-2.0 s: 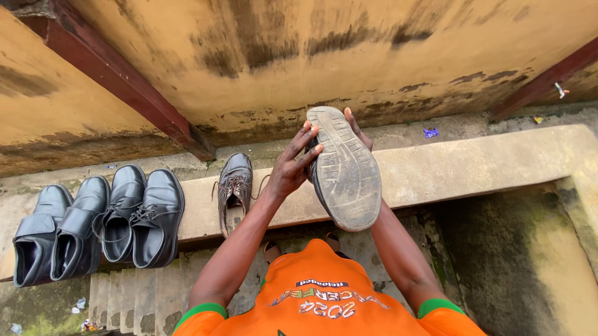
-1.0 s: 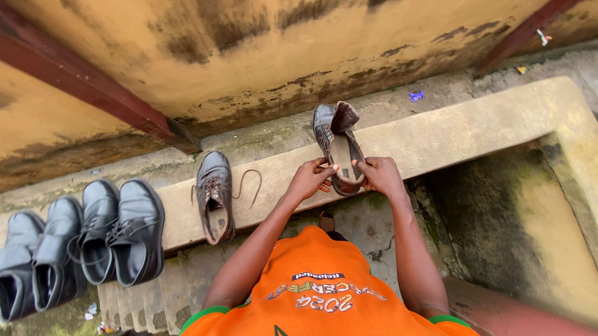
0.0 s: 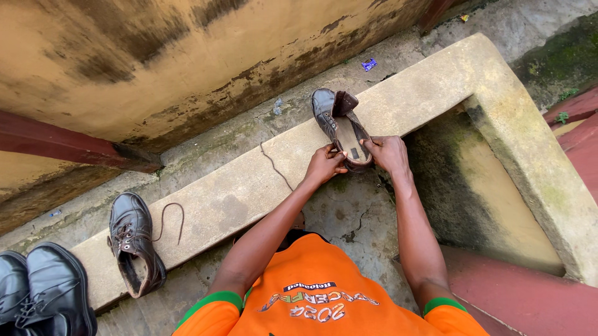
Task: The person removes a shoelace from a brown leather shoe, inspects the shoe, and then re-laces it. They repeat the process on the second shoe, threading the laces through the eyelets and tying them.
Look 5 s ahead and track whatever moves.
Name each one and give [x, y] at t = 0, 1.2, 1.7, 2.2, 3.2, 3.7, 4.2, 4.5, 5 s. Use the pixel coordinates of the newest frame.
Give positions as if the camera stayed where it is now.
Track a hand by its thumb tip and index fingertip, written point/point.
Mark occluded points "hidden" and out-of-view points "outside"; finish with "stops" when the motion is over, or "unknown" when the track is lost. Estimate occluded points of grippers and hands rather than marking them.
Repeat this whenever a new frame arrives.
loose brown shoelace: [276, 168] [296, 170] [309, 178] [296, 153] [320, 150] [323, 149] [332, 157] [324, 153] [319, 153]
left hand: [345, 152]/[342, 147] [278, 146]/[272, 141] [296, 161]/[291, 167] [328, 166]/[324, 179] [332, 163]/[323, 166] [326, 161]/[333, 162] [308, 116]/[315, 117] [295, 105]/[301, 105] [291, 104]/[294, 106]
right hand: [363, 141]/[369, 140] [306, 195]/[311, 197] [325, 202]/[325, 191] [334, 185]/[333, 186] [334, 179]/[336, 176] [337, 175]/[332, 182] [342, 191]/[340, 192] [339, 194]/[337, 195] [340, 197]/[341, 198]

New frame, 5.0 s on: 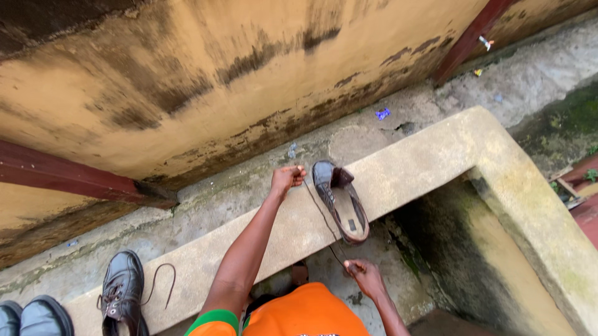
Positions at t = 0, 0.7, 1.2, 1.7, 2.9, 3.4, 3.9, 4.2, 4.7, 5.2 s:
left hand: [300, 165]/[303, 167] [310, 165]/[311, 171] [303, 183]/[292, 185] [308, 184]/[305, 186] [307, 207]/[305, 193] [289, 226]/[293, 215] [242, 249]/[247, 237] [199, 270]/[206, 257] [150, 304]/[159, 289] [129, 312]/[135, 298]
right hand: [346, 261]/[347, 261] [357, 263]/[357, 263] [347, 268]/[349, 264] [341, 249]/[349, 257] [339, 255]/[342, 246] [326, 238]/[324, 228] [281, 235]/[278, 227] [241, 252]/[237, 245] [189, 283]/[187, 277] [179, 288]/[176, 283]

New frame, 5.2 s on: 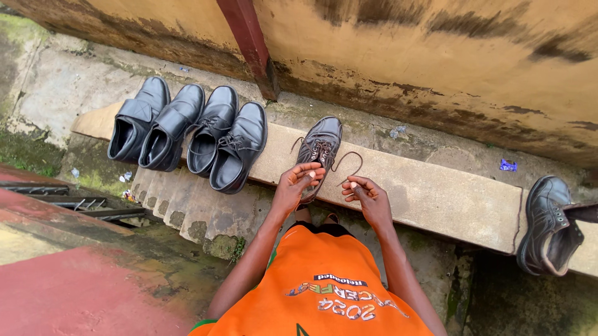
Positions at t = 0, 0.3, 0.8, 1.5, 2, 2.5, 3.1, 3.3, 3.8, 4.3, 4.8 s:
left hand: [313, 174]/[318, 166] [313, 174]/[317, 165] [303, 175]/[306, 165] [283, 156]/[290, 151] [297, 168]/[303, 157] [307, 176]/[303, 148] [317, 170]/[319, 155] [319, 164]/[321, 152] [314, 169]/[313, 166] [314, 173]/[312, 156] [319, 162]/[318, 153]
right hand: [354, 185]/[348, 179] [361, 179]/[355, 173] [352, 172]/[345, 167] [339, 165]/[337, 158] [332, 174]/[338, 165] [322, 175]/[331, 158] [326, 174]/[337, 160] [328, 174]/[338, 162] stops

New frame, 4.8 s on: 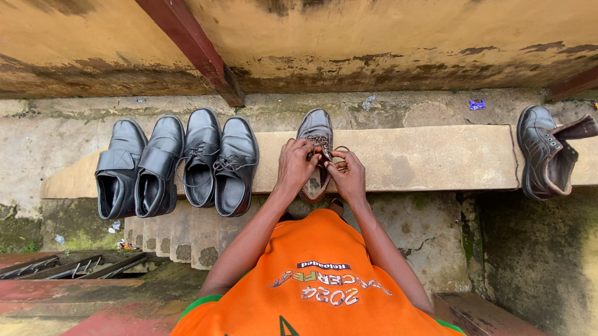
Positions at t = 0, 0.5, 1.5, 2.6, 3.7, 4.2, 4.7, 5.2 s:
left hand: [318, 157]/[315, 149] [315, 162]/[313, 158] [310, 160]/[309, 142] [303, 170]/[300, 167] [295, 165]/[294, 162] [312, 166]/[301, 140] [301, 165]/[288, 135] [293, 165]/[288, 136]
right hand: [328, 164]/[332, 155] [327, 165]/[333, 154] [324, 166]/[330, 154] [325, 165]/[330, 153] [324, 165]/[330, 153] [325, 165]/[331, 153] [333, 163]/[336, 149] [342, 160]/[336, 150]

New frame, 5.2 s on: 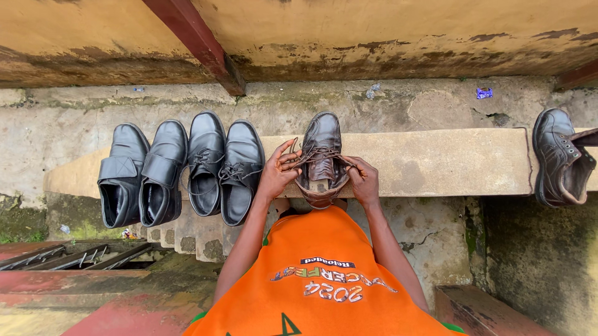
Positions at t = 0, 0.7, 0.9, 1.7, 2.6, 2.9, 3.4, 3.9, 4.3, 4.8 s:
laced brown leather shoe: [321, 160] [323, 163] [321, 166] [321, 168] [321, 172] [319, 172] [317, 171] [317, 176] stops
left hand: [299, 171]/[293, 141] [315, 178]/[301, 149] [311, 182]/[305, 167] [305, 182]/[305, 166] [302, 185]/[307, 165] [305, 183]/[306, 166] [308, 181]/[304, 169] [308, 179]/[303, 170] [307, 182]/[305, 172] [305, 184]/[314, 178]
right hand: [350, 166]/[344, 156] [339, 173]/[341, 157] [330, 171]/[328, 160] [320, 169]/[320, 163] [336, 177]/[340, 161] [322, 177]/[322, 167] [318, 173]/[316, 161] [322, 177]/[319, 157] [318, 173]/[314, 168] [329, 181]/[324, 175]

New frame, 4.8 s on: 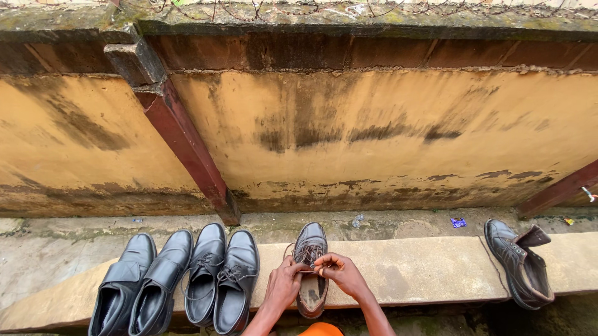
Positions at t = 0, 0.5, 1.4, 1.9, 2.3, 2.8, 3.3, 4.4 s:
threaded brown shoelace: [312, 259] [324, 255] [338, 252] [321, 258] [321, 258] [321, 258] [321, 258] [314, 257]
left hand: [300, 273]/[309, 267] [306, 276]/[312, 272] [317, 268]/[322, 260] [315, 268]/[315, 262] [309, 272]/[312, 255] [313, 269]/[309, 256] [310, 271]/[310, 253] [298, 273]/[307, 257]
right hand: [322, 271]/[317, 266] [339, 252]/[336, 246] [382, 245]/[382, 230] [409, 231]/[423, 213] [387, 247]/[439, 228] [416, 268]/[500, 253] [336, 244]/[370, 204] [326, 268]/[338, 253]

